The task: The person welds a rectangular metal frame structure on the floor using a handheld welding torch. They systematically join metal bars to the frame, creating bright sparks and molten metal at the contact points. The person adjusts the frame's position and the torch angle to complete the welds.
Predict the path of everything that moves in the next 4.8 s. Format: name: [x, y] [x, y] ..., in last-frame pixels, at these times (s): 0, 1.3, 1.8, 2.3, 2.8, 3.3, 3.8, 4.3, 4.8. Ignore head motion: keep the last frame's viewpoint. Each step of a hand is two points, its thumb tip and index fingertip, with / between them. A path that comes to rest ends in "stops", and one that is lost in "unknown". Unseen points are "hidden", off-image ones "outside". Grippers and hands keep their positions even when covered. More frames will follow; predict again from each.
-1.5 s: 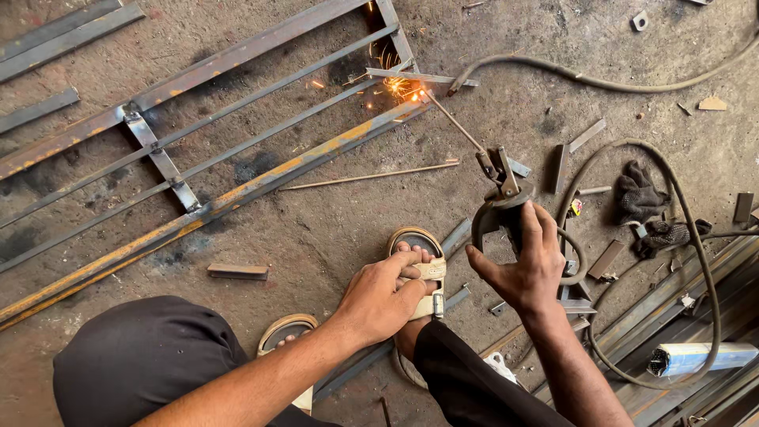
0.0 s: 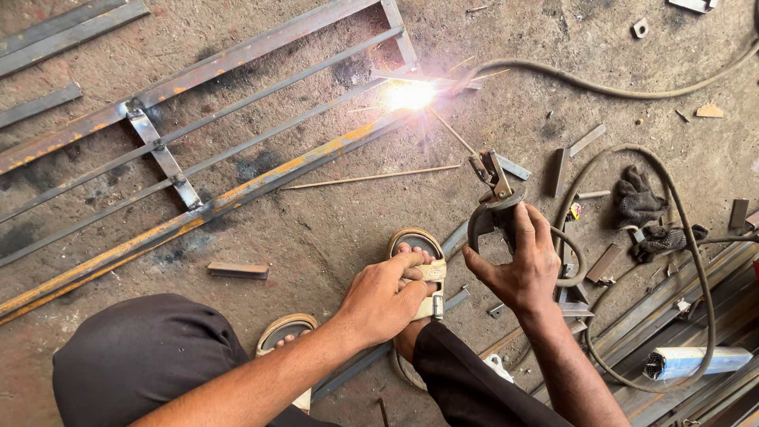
black welding electrode holder: [503, 209] [493, 142] [481, 118] [477, 112] [473, 106] [471, 100] [470, 94] [466, 91] [464, 91]
left hand: [427, 287]/[425, 258] [413, 276]/[423, 250] [457, 285]/[472, 258] [430, 270]/[444, 244] [428, 266]/[441, 240] [427, 267]/[439, 235] [423, 266]/[436, 234] stops
right hand: [470, 248]/[520, 202] [461, 193]/[513, 130] [452, 168]/[501, 100] [448, 165]/[498, 94] [447, 161]/[495, 84] [445, 158]/[494, 82] [446, 156]/[490, 73] [441, 153]/[488, 71] [440, 150]/[485, 70]

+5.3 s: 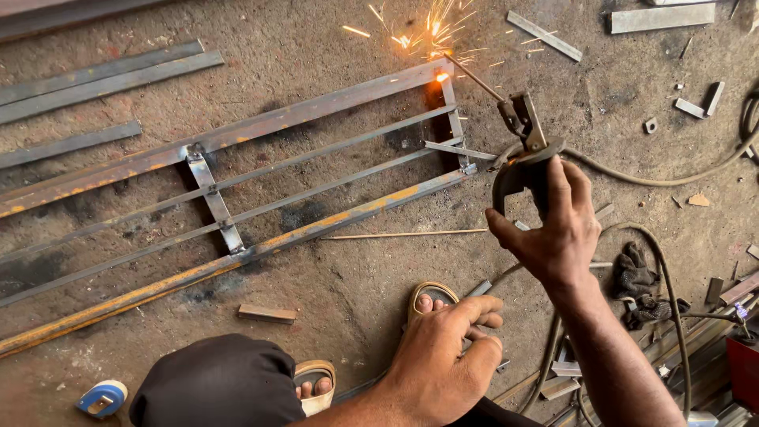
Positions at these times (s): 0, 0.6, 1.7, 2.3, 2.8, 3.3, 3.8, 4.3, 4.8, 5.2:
black welding electrode holder: [530, 170] [520, 169] [494, 211] [564, 248] [606, 298] outside outside [625, 338] [597, 263] [612, 287]
rectangular steel frame with bars: [216, 203] [216, 203] [216, 203] [216, 203] [216, 203] [216, 203] [216, 203] [205, 173] [194, 193] [208, 203]
left hand: [491, 342]/[494, 308] [493, 343]/[498, 312] [491, 348]/[496, 302] [523, 411]/[528, 369] outside/[557, 425] [514, 332]/[517, 274] [138, 192]/[118, 153] [43, 170]/[23, 145] [28, 191]/outside [23, 233]/outside
right hand: [492, 213]/[552, 152] [491, 215]/[543, 150] [497, 229]/[551, 176] [552, 267]/[628, 234] [552, 282]/[637, 244] [597, 305]/[686, 297] [609, 330]/[661, 325] [582, 310]/[667, 291] [566, 284]/[647, 258] [567, 287]/[645, 265]

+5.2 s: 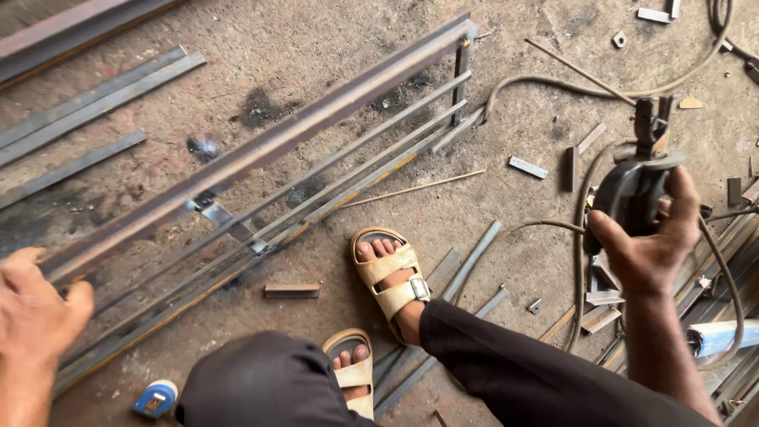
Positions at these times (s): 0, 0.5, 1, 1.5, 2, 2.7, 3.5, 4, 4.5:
black welding electrode holder: [640, 181] [670, 261] [689, 234] [689, 234] [689, 234] [689, 234] [689, 234] [633, 247] [641, 295]
rectangular steel frame with bars: [231, 222] [236, 217] [233, 230] [239, 218] [242, 231] [257, 211] [268, 212] [236, 215] [231, 213]
flat metal strip on the ground cable: [457, 132] [457, 132] [457, 132] [462, 124] [456, 140] [478, 132] [484, 127] [473, 143] [473, 143]
left hand: [77, 285]/[36, 266] [99, 291]/[60, 270] [104, 319]/[57, 290] [118, 305]/[66, 277] [117, 309]/[72, 290] [146, 292]/[101, 277] [151, 290]/[121, 294] [112, 299]/[62, 288] [103, 297]/[57, 286]
right hand: [597, 212]/[673, 170] [577, 245]/[658, 229] [501, 180]/[497, 167] [443, 154]/[443, 133] [459, 170]/[472, 159] [463, 165]/[472, 135] [451, 122]/[465, 123] [595, 241]/[634, 243] [547, 257]/[548, 246]

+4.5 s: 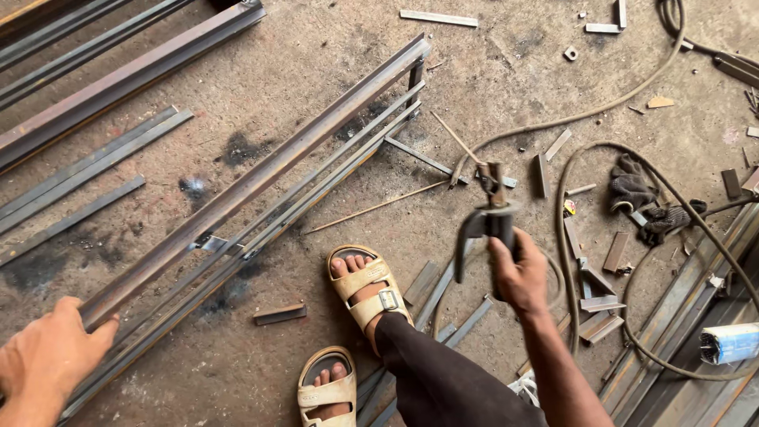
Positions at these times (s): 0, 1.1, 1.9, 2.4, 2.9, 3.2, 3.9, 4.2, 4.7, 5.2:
black welding electrode holder: [496, 225] [444, 191] [440, 190] [438, 190] [435, 190] [436, 191] [448, 184] [446, 187] [442, 185] [439, 184]
right hand: [496, 242]/[499, 234] [452, 210]/[464, 199] [452, 209]/[464, 196] [451, 207]/[462, 197] [450, 207]/[460, 197] [451, 207]/[460, 197] [458, 201]/[469, 192] stops

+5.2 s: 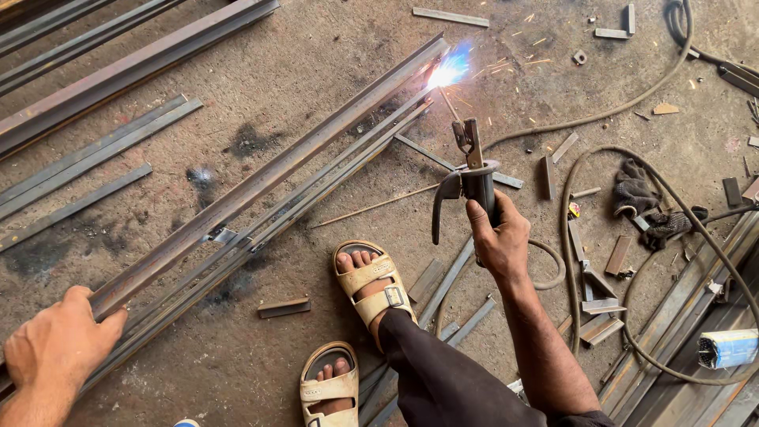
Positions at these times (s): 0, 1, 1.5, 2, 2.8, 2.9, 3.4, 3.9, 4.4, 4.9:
black welding electrode holder: [478, 184] [480, 180] [480, 175] [483, 174] [375, 256] [371, 249] [365, 251] [364, 244] stops
rectangular steel frame with bars: [230, 236] [235, 236] [238, 229] [233, 223] [241, 225] [243, 224] [241, 222] [239, 212] stops
left hand: [121, 315]/[84, 310] [126, 315]/[89, 312] [136, 305]/[96, 302] [116, 310]/[79, 285] [78, 323]/[46, 323] [77, 322]/[43, 319] [67, 315]/[36, 309] [71, 311]/[36, 303] [72, 316]/[32, 307] [77, 315]/[28, 310]
right hand: [470, 203]/[482, 191] [474, 199]/[482, 190] [476, 192]/[476, 191] [481, 185]/[473, 193] [387, 277]/[383, 245] [384, 272]/[382, 243] [377, 271]/[373, 255] [376, 263]/[372, 247] stops

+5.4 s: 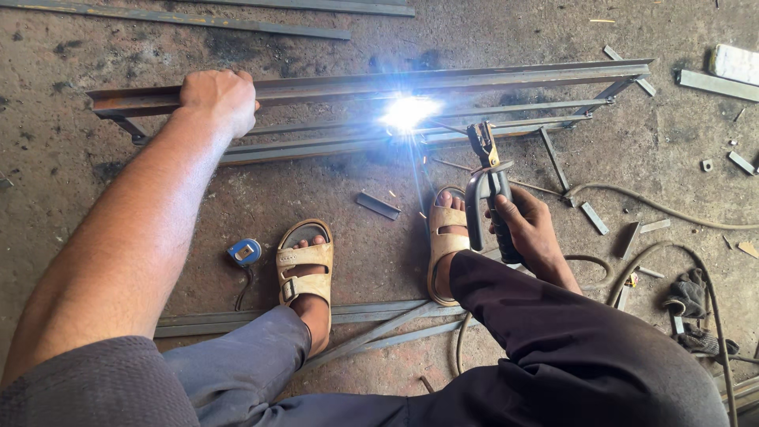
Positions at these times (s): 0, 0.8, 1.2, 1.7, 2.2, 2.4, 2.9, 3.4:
black welding electrode holder: [495, 183] [491, 185] [493, 184] [474, 191] stops
right hand: [499, 199]/[492, 194] [493, 202]/[495, 189] [496, 201]/[496, 189] [481, 204]/[479, 200] [478, 203]/[475, 200] stops

